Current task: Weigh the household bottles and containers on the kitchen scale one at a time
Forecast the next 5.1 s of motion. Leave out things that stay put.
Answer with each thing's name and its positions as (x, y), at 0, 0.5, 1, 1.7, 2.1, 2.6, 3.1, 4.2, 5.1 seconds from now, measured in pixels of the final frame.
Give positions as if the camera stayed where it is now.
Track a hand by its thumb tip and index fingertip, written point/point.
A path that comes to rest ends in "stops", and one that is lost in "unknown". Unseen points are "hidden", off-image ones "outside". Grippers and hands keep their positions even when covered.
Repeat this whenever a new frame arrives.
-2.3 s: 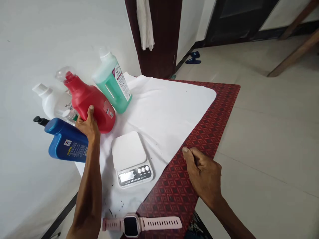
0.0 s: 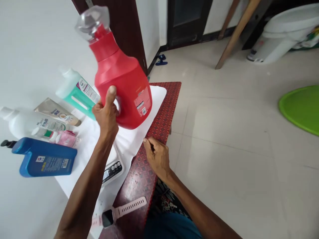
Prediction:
red detergent bottle: (122, 85) (144, 81) (143, 85) stops
mint green liquid bottle: (80, 93) (80, 93) (80, 93) (80, 103) (83, 107) (89, 109) (63, 135) (62, 143) (76, 110)
left hand: (113, 84)/(108, 107) (140, 81)/(136, 100) (87, 124)/(86, 125) (81, 140)/(88, 141) (91, 140)/(94, 144) (92, 141)/(97, 142) (90, 142)/(96, 143) (88, 141)/(91, 147) (92, 141)/(97, 144)
right hand: (145, 139)/(150, 151) (145, 141)/(148, 152) (141, 143)/(149, 156) (76, 113)/(82, 110) (75, 106)/(87, 111) (82, 110)/(95, 120) (27, 158)/(76, 156) (60, 156)/(86, 150) (79, 97)/(98, 107)

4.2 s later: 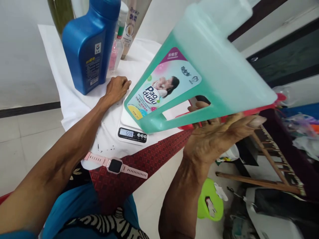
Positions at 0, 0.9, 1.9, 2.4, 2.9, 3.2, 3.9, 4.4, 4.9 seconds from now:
mint green liquid bottle: (192, 76) (223, 68) stops
blue shampoo bottle: (90, 45) (90, 45) (90, 45) (84, 61) (151, 58) (156, 103) (166, 86) (173, 90) (188, 102)
right hand: (257, 116)/(186, 109) (253, 59)/(224, 86) (81, 58)/(100, 18) (91, 51)/(75, 51) (160, 48)/(148, 49) (170, 94)/(166, 95) (170, 98)/(182, 45) (175, 105)/(180, 83) (173, 109)/(186, 95)

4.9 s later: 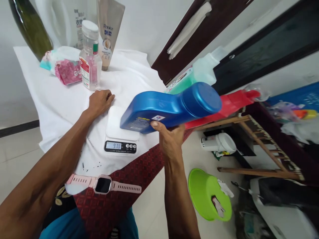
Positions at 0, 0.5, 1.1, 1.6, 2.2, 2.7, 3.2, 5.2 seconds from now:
blue shampoo bottle: (167, 110) (179, 114) (176, 113) stops
small clear bottle with red label: (90, 57) (90, 57) (90, 57) (104, 57) (142, 114) (143, 113) (141, 105) (139, 87)
beige conditioner tube: (108, 32) (108, 32) (108, 32) (108, 32) (108, 32) (108, 32) (108, 32) (144, 56)
right hand: (152, 119)/(164, 103) (172, 113)/(189, 117) (93, 73)/(118, 55) (94, 32)/(107, 34) (137, 104)/(148, 96) (182, 123)/(178, 118) (134, 100)/(151, 83) (128, 46)/(142, 40)

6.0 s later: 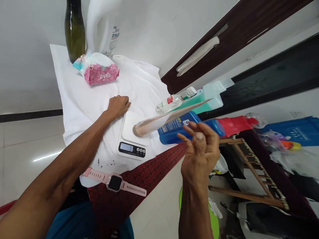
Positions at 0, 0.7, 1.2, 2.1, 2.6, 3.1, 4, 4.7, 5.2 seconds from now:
beige conditioner tube: (167, 118) (172, 99) (175, 95) (179, 98) stops
pink and white soft pack: (98, 69) (98, 69) (98, 69) (89, 72) (97, 79) (142, 118) (145, 124) (174, 154) (172, 154)
right hand: (195, 131)/(196, 124) (154, 98)/(183, 88) (160, 97)/(188, 94) (98, 84)/(90, 55) (92, 81)/(102, 69) (137, 125)/(150, 108) (137, 139)/(159, 106) (172, 162)/(187, 150) (169, 158)/(192, 145)

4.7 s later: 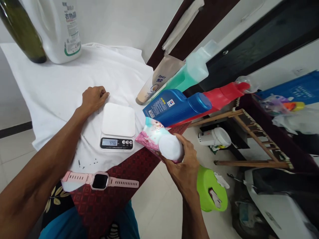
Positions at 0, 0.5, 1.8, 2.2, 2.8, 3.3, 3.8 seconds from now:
white jug with green label: (57, 30) (57, 30) (44, 6) (65, 9) (145, 88) (154, 86) (158, 85)
right hand: (158, 150)/(171, 134) (154, 146)/(175, 128) (33, 0)/(51, 23) outside/(87, 19) (162, 86)/(168, 118) (188, 104)/(169, 115) (192, 102)/(168, 111)

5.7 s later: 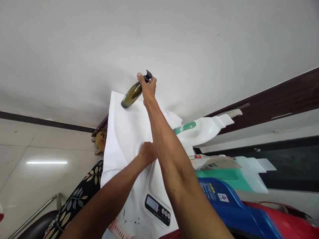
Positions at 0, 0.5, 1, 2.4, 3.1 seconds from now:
dark olive pump bottle: hidden (169, 107) (214, 200) (210, 163) hidden

